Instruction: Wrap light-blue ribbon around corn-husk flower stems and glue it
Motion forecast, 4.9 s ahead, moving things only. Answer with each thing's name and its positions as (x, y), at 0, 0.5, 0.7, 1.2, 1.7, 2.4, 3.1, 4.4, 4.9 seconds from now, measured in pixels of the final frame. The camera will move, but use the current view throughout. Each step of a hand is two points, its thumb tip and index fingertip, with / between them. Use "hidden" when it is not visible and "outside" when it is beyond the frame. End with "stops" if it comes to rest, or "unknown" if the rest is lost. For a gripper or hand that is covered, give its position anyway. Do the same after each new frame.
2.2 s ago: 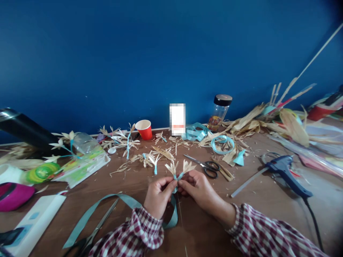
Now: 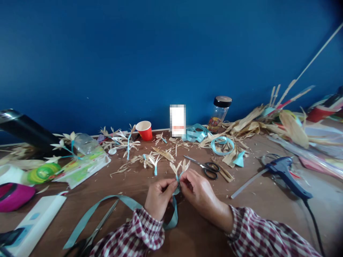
corn-husk flower with blue-wrapped stem: (175, 170) (170, 168) (173, 170) (171, 173) (171, 175) (169, 173) (170, 173) (168, 173) (167, 173)
left hand: (179, 182)/(180, 184) (173, 178)/(175, 181) (177, 180)/(178, 183) (177, 180)/(175, 182) (176, 180)/(175, 183) (174, 179)/(173, 181) (175, 179)/(174, 183) (174, 179)/(173, 181) (172, 178)/(172, 181)

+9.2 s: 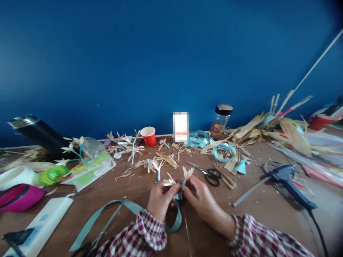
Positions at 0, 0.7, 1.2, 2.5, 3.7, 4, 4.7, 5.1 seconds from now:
corn-husk flower with blue-wrapped stem: (171, 182) (169, 185) (172, 180) (166, 174) (174, 173) stops
corn-husk flower with blue-wrapped stem: (186, 175) (183, 176) (184, 172) (180, 168) (177, 170) (178, 170) (185, 171) (185, 172)
left hand: (178, 185)/(178, 183) (176, 182)/(176, 190) (180, 182)/(179, 186) (170, 176)/(175, 183) (181, 179)/(181, 181) (181, 179)/(181, 181) (185, 181)/(185, 187) (184, 182)/(183, 189)
right hand: (183, 187)/(181, 187) (181, 188)/(178, 187) (182, 182)/(181, 183) (186, 178)/(185, 177) (185, 180)/(186, 184) (185, 180)/(186, 185) (186, 176)/(185, 182) (188, 175)/(184, 184)

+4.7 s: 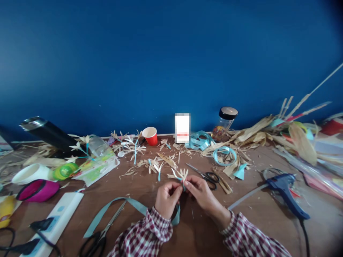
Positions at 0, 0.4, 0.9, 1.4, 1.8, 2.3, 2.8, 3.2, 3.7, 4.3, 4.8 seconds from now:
corn-husk flower with blue-wrapped stem: (183, 176) (184, 177) (189, 174) (185, 178) (185, 182) (184, 182) (188, 177) (185, 178) (187, 177) (187, 176) (190, 170)
left hand: (183, 186)/(183, 190) (182, 187)/(181, 193) (183, 186)/(183, 186) (182, 189)/(184, 194) (179, 191)/(181, 198) (181, 192)/(181, 199) (184, 188)/(184, 195) (183, 188)/(182, 194) (178, 182)/(180, 184) (183, 191)/(183, 196) (178, 188)/(177, 190)
right hand: (184, 182)/(183, 186) (186, 181)/(182, 188) (188, 179)/(188, 184) (183, 186)/(187, 186) (182, 189)/(183, 188) (182, 190)/(184, 190) (187, 182)/(188, 188) (183, 186)/(186, 189) (186, 182)/(184, 185) (186, 180)/(185, 184) (192, 177)/(190, 177)

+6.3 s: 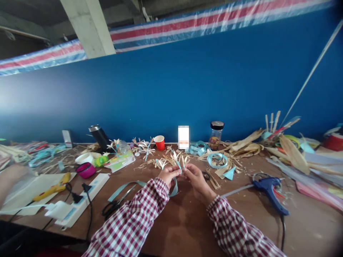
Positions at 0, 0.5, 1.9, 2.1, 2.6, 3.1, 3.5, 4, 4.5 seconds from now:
corn-husk flower with blue-wrapped stem: (185, 162) (185, 164) (181, 166) (180, 166) (183, 166) (182, 167) stops
right hand: (184, 168)/(184, 169) (182, 168)/(183, 170) (179, 171)/(180, 174) (178, 172)/(179, 173) (180, 171)/(181, 174) (179, 171)/(180, 175) stops

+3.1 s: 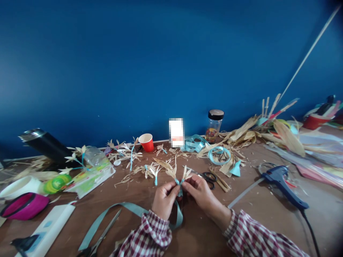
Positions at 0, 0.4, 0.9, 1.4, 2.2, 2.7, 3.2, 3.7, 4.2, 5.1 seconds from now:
right hand: (182, 182)/(183, 185) (182, 184)/(181, 184) (181, 185)/(182, 183) (181, 185)/(182, 184) (179, 190)/(182, 184) (179, 187)/(182, 184) (182, 183)/(183, 184) stops

